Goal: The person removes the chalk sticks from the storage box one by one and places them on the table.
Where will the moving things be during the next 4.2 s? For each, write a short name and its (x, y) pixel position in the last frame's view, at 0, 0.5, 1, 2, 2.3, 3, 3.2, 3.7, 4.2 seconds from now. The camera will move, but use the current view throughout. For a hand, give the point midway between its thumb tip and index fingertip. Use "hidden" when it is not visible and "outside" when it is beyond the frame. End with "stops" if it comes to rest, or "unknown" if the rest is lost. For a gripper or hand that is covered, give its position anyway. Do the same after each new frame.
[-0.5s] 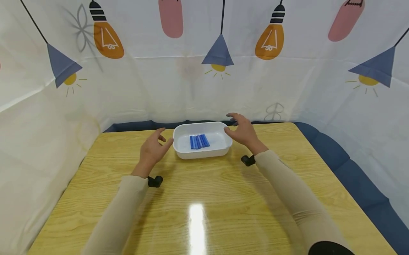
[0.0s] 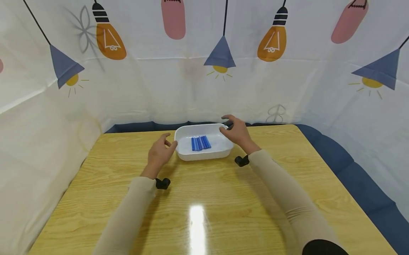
right hand: (222, 123) (216, 125) (210, 126) (205, 132) (205, 135) (206, 138) stops

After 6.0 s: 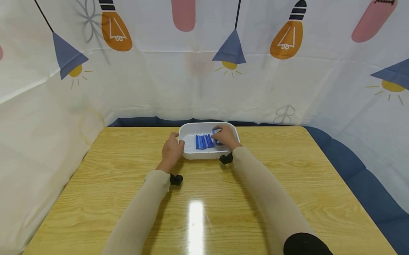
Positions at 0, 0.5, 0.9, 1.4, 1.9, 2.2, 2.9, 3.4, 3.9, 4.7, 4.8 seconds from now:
blue chalk stick: (215, 138) (215, 136) (215, 137) (213, 145) (210, 155) (207, 165) (204, 176) stops
right hand: (213, 134) (213, 132) (212, 133) (210, 141) (207, 151) (204, 160) (201, 174) (201, 176) (201, 176) (202, 170) (202, 168)

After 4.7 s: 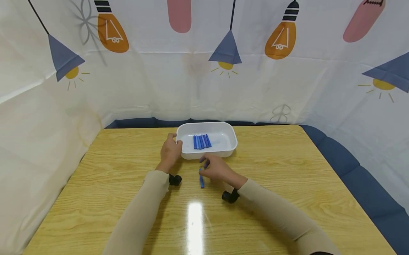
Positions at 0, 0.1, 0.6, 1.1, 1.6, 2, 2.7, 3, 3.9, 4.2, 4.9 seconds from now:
right hand: (199, 169) (200, 168) (201, 154) (207, 140) (208, 132) (208, 132) (208, 135) (208, 136) stops

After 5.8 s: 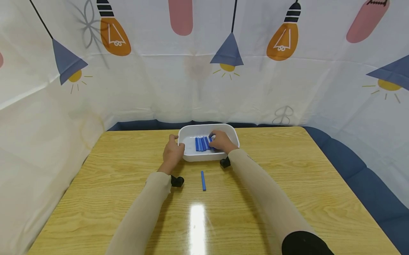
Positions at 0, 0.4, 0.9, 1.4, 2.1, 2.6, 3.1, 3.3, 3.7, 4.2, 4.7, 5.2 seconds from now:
blue chalk stick: (212, 142) (212, 142) (214, 140) (214, 139) (213, 140) (214, 152) (212, 169) (211, 174) (210, 179) stops
right hand: (210, 142) (210, 141) (211, 136) (212, 135) (211, 137) (211, 150) (208, 167) (207, 173) (207, 177) (206, 179) (205, 177) (205, 172)

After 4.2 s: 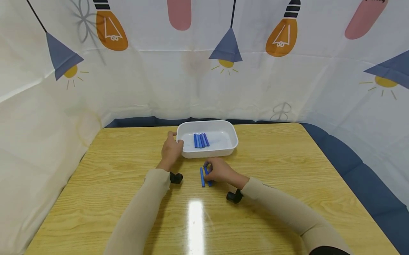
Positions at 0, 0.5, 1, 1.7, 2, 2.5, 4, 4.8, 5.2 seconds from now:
right hand: (205, 175) (204, 173) (204, 169) (207, 149) (207, 139) (202, 136) (207, 139) stops

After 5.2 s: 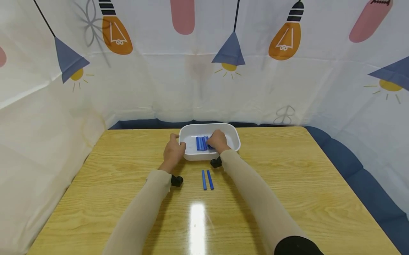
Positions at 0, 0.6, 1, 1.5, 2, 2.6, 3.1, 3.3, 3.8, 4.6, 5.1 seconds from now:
blue chalk stick: (210, 143) (209, 143) (209, 142) (208, 139) (208, 138) (211, 135) (215, 136) (215, 138) (216, 148) (216, 168) (215, 176)
right hand: (211, 141) (211, 141) (209, 141) (208, 139) (207, 136) (209, 134) (213, 134) (214, 136) (214, 147) (214, 168) (214, 175)

